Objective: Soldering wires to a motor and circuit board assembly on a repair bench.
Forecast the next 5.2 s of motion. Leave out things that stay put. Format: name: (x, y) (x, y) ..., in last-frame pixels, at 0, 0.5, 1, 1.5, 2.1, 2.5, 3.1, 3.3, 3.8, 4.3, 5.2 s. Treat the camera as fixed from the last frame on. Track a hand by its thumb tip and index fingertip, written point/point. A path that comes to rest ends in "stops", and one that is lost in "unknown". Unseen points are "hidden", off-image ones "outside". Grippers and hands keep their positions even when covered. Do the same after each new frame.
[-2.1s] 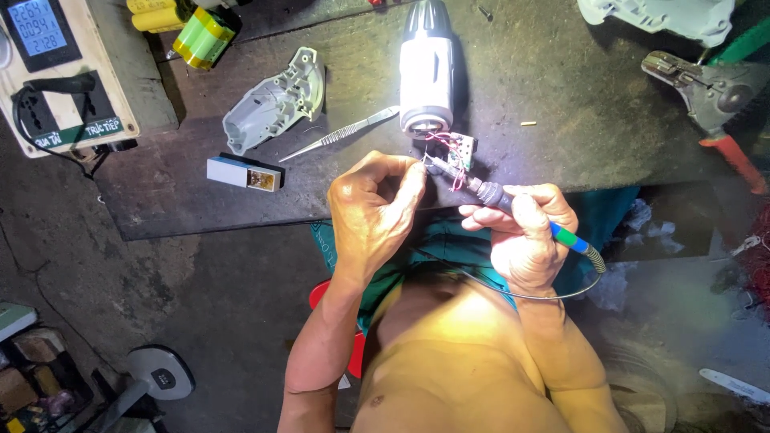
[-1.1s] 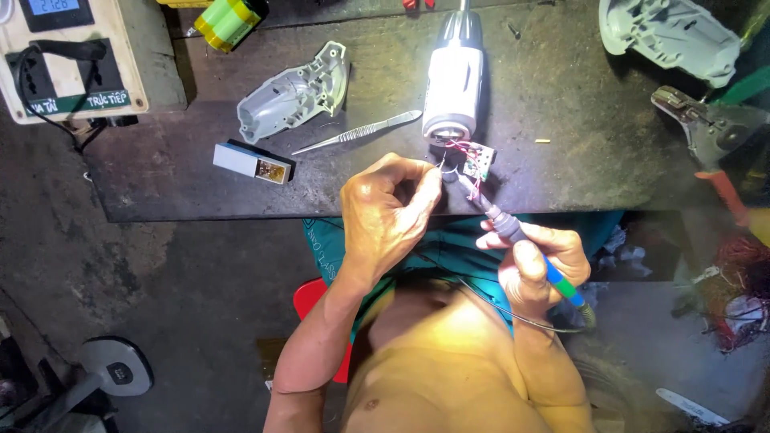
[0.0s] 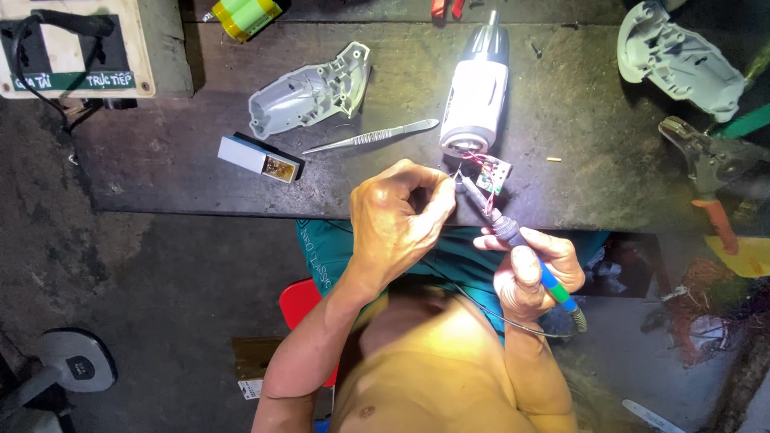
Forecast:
soldering iron with blue and green handle: (517, 244) (517, 246) (518, 245) (517, 245) (518, 244) (516, 242) (518, 242) (519, 242) (519, 242) (521, 244) (502, 277)
short yellow wire: (455, 174) (454, 176) (455, 175) (454, 175) (451, 175) (449, 174) (450, 174) (450, 173) (449, 174) (450, 175) (407, 225)
left hand: (449, 188)/(448, 178) (445, 188)/(443, 177) (447, 189)/(445, 177) (445, 188)/(444, 178) (438, 180)/(448, 184) (440, 178)/(449, 181) (439, 175)/(449, 177) (438, 173)/(448, 176) (440, 175)/(449, 178) (440, 179)/(450, 182) (405, 234)/(409, 233)
right hand: (519, 248)/(522, 236) (511, 255)/(523, 245) (503, 249)/(513, 244) (509, 254)/(521, 247) (497, 247)/(512, 244) (506, 249)/(518, 243) (508, 249)/(520, 244) (512, 249)/(523, 241) (511, 250)/(521, 241) (514, 251)/(524, 239) (485, 278)/(489, 268)

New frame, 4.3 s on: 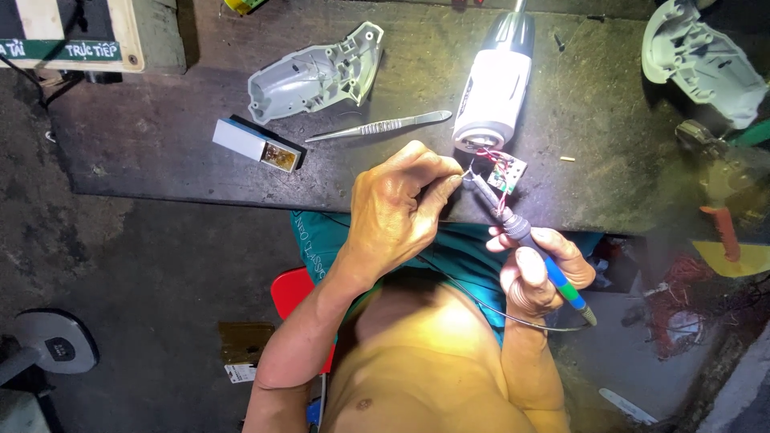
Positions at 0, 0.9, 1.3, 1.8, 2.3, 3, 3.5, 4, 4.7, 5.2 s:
soldering iron with blue and green handle: (527, 243) (510, 278) (515, 277) (514, 274) (510, 274) (516, 271) outside outside outside (621, 84)
short yellow wire: (464, 172) (412, 220) (420, 217) (422, 213) (421, 213) (419, 219) (386, 180) (380, 171) (374, 175) (392, 171)
left hand: (454, 175)/(464, 179) (410, 230)/(414, 229) (420, 228)/(416, 231) (419, 223)/(414, 233) (420, 221)/(415, 233) (421, 224)/(415, 228) (380, 185)/(379, 187) (375, 182)/(376, 178) (368, 183)/(370, 181) (384, 178)/(383, 173)
right hand: (520, 250)/(530, 238) (493, 278)/(497, 268) (497, 275)/(502, 265) (493, 273)/(499, 265) (489, 273)/(494, 264) (495, 271)/(501, 260) outside outside outside (576, 200)/(619, 178)

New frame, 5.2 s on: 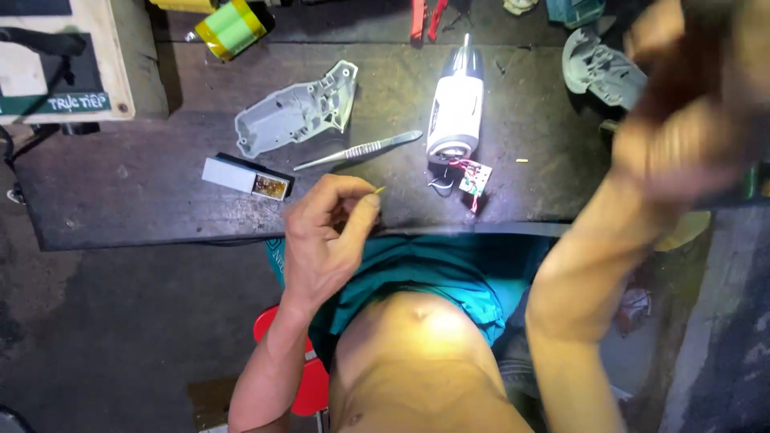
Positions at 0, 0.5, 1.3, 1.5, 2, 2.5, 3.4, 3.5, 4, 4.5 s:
soldering iron with blue and green handle: (552, 101) (527, 259) (513, 252) (511, 249) stops
short yellow wire: (379, 191) (436, 195) (450, 186) stops
left hand: (372, 198)/(371, 194) (430, 202)/(430, 205) (442, 191)/(448, 200) (444, 192)/(450, 198) stops
right hand: (536, 196)/(564, 173) (516, 263)/(530, 250) (498, 249)/(511, 245) (498, 248)/(509, 242) (496, 243)/(507, 237) stops

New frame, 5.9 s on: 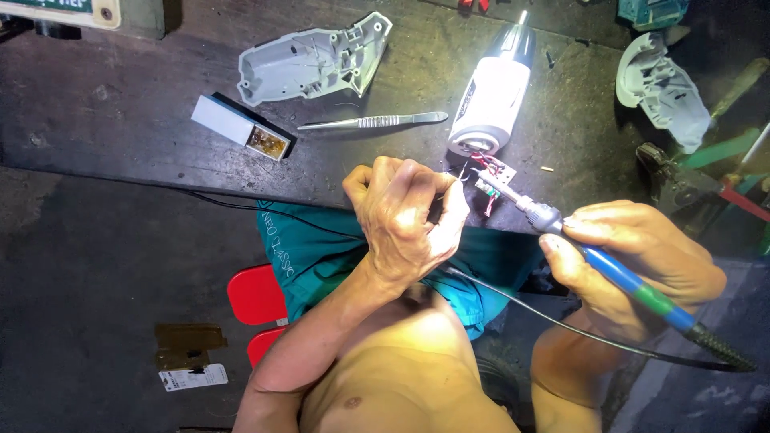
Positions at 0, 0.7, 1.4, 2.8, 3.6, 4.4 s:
soldering iron with blue and green handle: (584, 245) (576, 238) (576, 236) (576, 235) (598, 251) (598, 238)
right hand: (543, 236)/(566, 226) (537, 230)/(559, 216) (535, 225)/(560, 211) (538, 227)/(561, 210) (570, 247)/(599, 232) (594, 230)/(608, 232)

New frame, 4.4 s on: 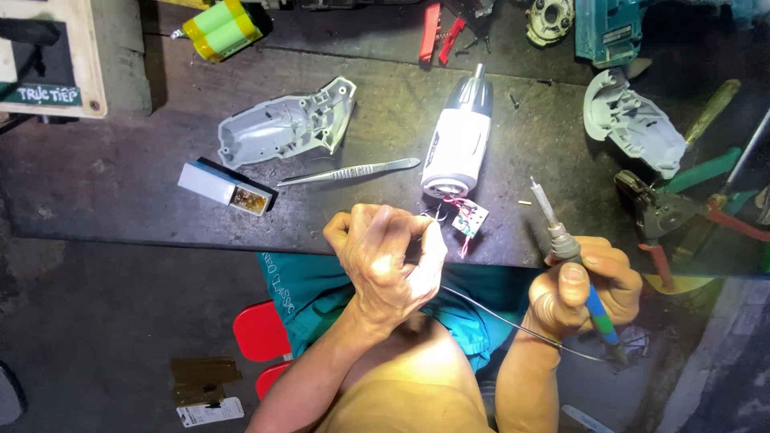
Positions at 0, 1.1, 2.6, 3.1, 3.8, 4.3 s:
left hand: (423, 221)/(425, 239) (429, 216)/(429, 230) (432, 217)/(431, 228) (429, 216)/(430, 226) (436, 212)/(435, 230) (438, 212)/(437, 228)
right hand: (572, 265)/(588, 265) (581, 265)/(592, 267) (584, 266)/(595, 265) stops

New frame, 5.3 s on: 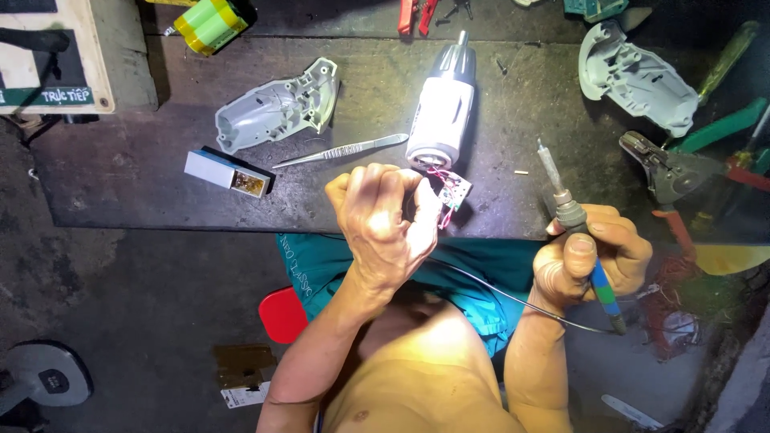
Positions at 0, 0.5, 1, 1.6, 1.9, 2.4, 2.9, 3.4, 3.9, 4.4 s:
soldering iron with blue and green handle: (581, 238) (597, 233) (600, 229) (593, 235) (568, 250) (553, 255) (535, 260) (540, 239) (463, 225) (501, 245)
white drill motor assembly with circuit board: (442, 115) (442, 115) (447, 114) (338, 281) (368, 277) (403, 277) (415, 275) (411, 277) (418, 276) (403, 278)
short yellow wire: (418, 194) (414, 197) (414, 197) (375, 226) (377, 212) (398, 214) (407, 206) (411, 212) (413, 216) (407, 206)
left hand: (421, 177)/(417, 195) (405, 199)/(392, 190) (454, 139)/(469, 126) (362, 290)/(313, 259) (382, 292)/(358, 260) (428, 291)/(388, 262) (415, 278)/(405, 254) (413, 276)/(408, 253) (408, 243)/(423, 271) (377, 243)/(393, 283)
right hand: (581, 236)/(595, 233) (628, 265)/(609, 237) (627, 256)/(605, 230) (602, 242)/(601, 222) (571, 251)/(580, 233) (547, 255)/(551, 243) (530, 259)/(532, 243) (527, 267)/(532, 255) (436, 242)/(444, 227) (488, 245)/(490, 225)

